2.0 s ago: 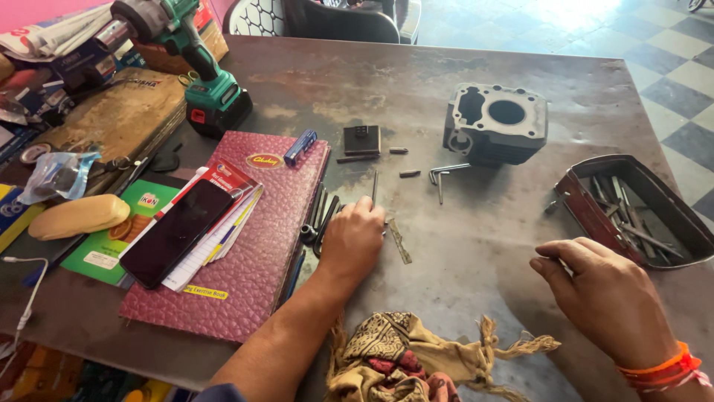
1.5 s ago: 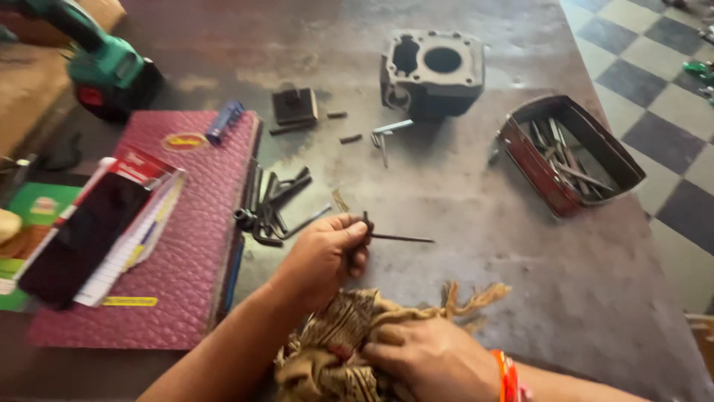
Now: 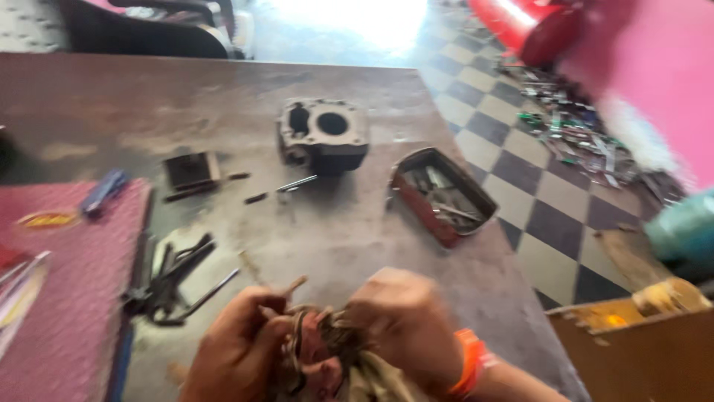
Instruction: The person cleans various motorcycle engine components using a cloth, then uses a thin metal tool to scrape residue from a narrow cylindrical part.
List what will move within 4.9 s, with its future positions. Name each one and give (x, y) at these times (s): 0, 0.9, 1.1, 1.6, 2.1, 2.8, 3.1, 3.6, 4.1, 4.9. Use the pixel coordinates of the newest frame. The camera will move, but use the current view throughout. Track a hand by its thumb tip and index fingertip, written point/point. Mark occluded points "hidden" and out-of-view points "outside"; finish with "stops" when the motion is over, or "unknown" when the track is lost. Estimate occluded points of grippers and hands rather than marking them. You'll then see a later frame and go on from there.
patterned tan cloth: (335, 366) (300, 385) (300, 385) (293, 389) (301, 395) (335, 365) (335, 365) (337, 346) (303, 379) outside
thick dark hex key: (187, 266) (187, 266) (187, 266) (271, 273) (302, 275) (346, 278) (365, 279) (353, 330) (340, 385) (324, 332)
left hand: (285, 324)/(281, 304) (190, 274)/(184, 274) (175, 271)/(173, 272) (259, 297)/(245, 298) (298, 383)/(308, 351) (268, 320)/(254, 308) (293, 343)/(293, 315) (316, 371)/(335, 338) (326, 401)/(326, 302) (306, 326)/(317, 330)
right hand: (362, 319)/(361, 316) (335, 326)/(334, 300) (335, 328)/(334, 300) (331, 370)/(318, 355) (324, 383)/(335, 370) (334, 357)/(332, 308) (361, 301)/(362, 296) (349, 388)/(352, 384) (359, 384)/(356, 387) (342, 347)/(331, 314)

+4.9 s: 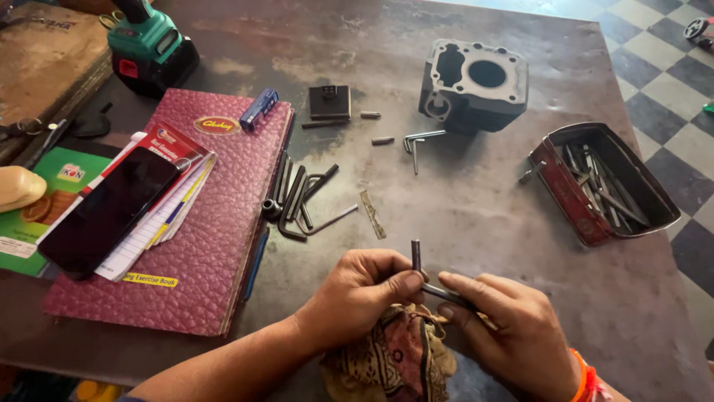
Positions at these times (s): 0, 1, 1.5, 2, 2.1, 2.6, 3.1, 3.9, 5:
thick dark hex key: (435, 290) (413, 292) (420, 292) (419, 292) (419, 293) (418, 286) (427, 288) (433, 288) (442, 282)
thin flat dark scraper strip: hidden hidden (431, 271) (434, 269) (434, 270) (426, 272) (427, 274) (431, 273) (476, 255)
left hand: (416, 279)/(425, 286) (413, 280)/(421, 277) (425, 286)/(436, 279) (425, 287)/(442, 279) (426, 285)/(441, 279) (427, 288)/(441, 286) (429, 291)/(443, 291) (433, 295)/(442, 290) (420, 283)/(427, 270)
right hand: (449, 310)/(443, 276) (481, 277)/(473, 239) (449, 285)/(436, 264) (452, 287)/(438, 264) (452, 286)/(439, 264) (443, 293)/(432, 263) (444, 296)/(433, 265) (448, 297)/(437, 265) (488, 273)/(474, 251)

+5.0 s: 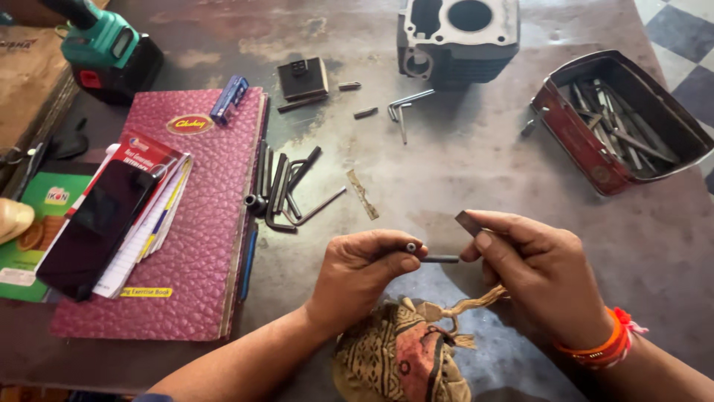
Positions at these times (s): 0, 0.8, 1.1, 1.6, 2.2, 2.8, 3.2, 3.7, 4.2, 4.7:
silver hex key: (320, 207) (320, 207) (320, 207) (335, 188) (426, 256) (415, 259) stops
thin flat dark scraper strip: (470, 223) (660, 148) (618, 168) (546, 203) hidden hidden hidden hidden hidden hidden
left hand: (411, 262)/(418, 247) (309, 207)/(298, 167) (291, 199)/(288, 183) (318, 208)/(312, 210) (392, 268)/(391, 264) (388, 263)/(385, 262) (383, 271)/(385, 268) stops
right hand: (484, 241)/(467, 220) (639, 153)/(649, 151) (637, 153)/(640, 157) (520, 207)/(532, 188) (453, 256)/(444, 243) (447, 260)/(445, 248) (450, 255)/(449, 246) (451, 259)/(449, 249) stops

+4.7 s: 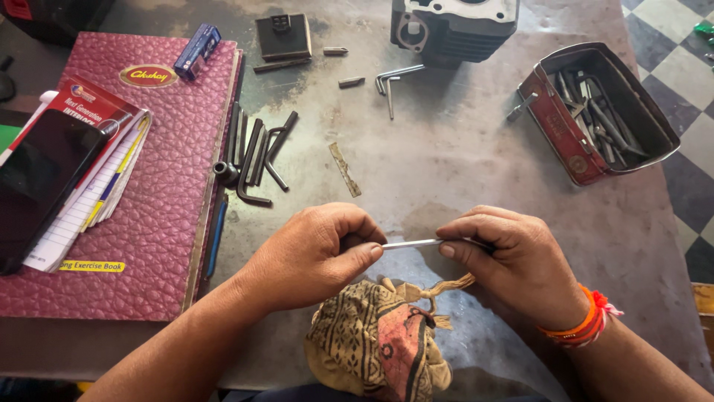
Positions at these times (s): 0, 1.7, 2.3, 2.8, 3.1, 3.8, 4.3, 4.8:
patterned tan cloth: (376, 341) (376, 341) (376, 341) (376, 341) (376, 341) (429, 331) (469, 262) (426, 216)
thick dark hex key: (282, 136) (282, 136) (328, 147) (354, 141) (493, 233) (474, 193) (438, 206) (403, 218)
left hand: (376, 252)/(376, 249) (277, 157)/(265, 157) (295, 155)/(294, 154) (307, 167)/(306, 167) (399, 251)/(399, 235) (417, 339)/(413, 289) (392, 258)/(394, 237) (434, 245)/(448, 222)
right hand: (445, 249)/(439, 236) (572, 152)/(574, 147) (485, 216)/(492, 192) (474, 237)/(471, 200) (464, 264)/(474, 233) (489, 229)/(467, 226) (481, 269)/(466, 256) (467, 236)/(478, 230)

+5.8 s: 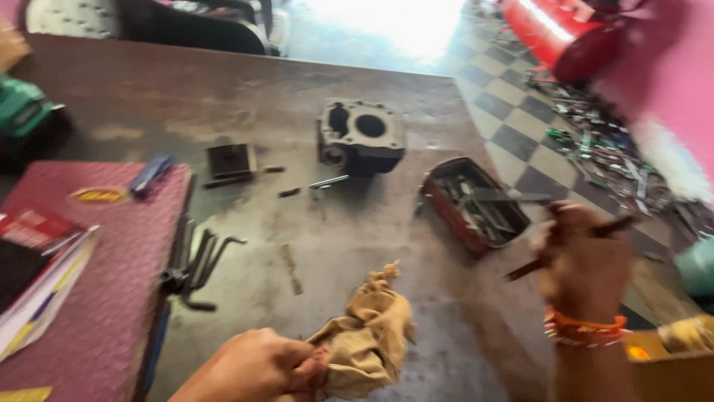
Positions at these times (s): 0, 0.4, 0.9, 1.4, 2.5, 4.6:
patterned tan cloth: (363, 341) (344, 369) (344, 369) (343, 339) (346, 370) hidden
slim steel hex key: (214, 259) (214, 259) (223, 251) hidden (369, 277) hidden
left hand: (325, 367)/(314, 377) (278, 314)/(279, 317) (206, 271)/(206, 274) (284, 325)/(281, 318) (292, 303)/(288, 304) (344, 328)/(362, 317)
right hand: (558, 220)/(546, 226) (466, 222)/(468, 219) (383, 350)/(371, 317) (382, 334)/(373, 322) (381, 338)/(367, 302) (393, 326)/(400, 335)

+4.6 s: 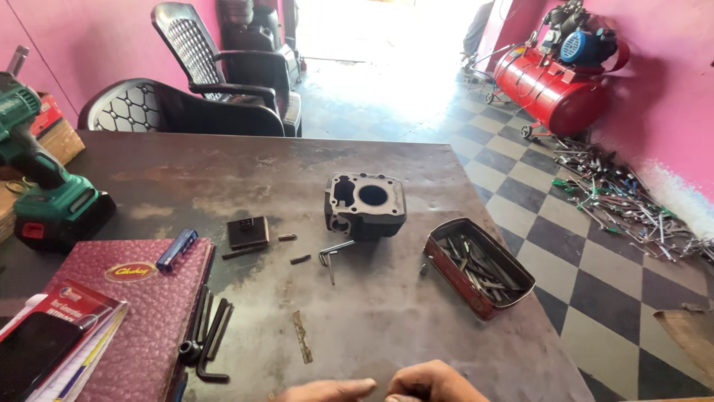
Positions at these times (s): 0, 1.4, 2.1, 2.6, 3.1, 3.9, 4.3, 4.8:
left hand: outside/(358, 392) (313, 388)/(323, 386) (316, 397)/(327, 392) outside/(327, 395) outside/(325, 395) outside/(327, 396) outside/(326, 399) outside
right hand: (389, 400)/outside (377, 400)/(373, 394) (379, 399)/(376, 390) (381, 399)/(376, 386) (383, 396)/(379, 389) (383, 399)/(379, 393) stops

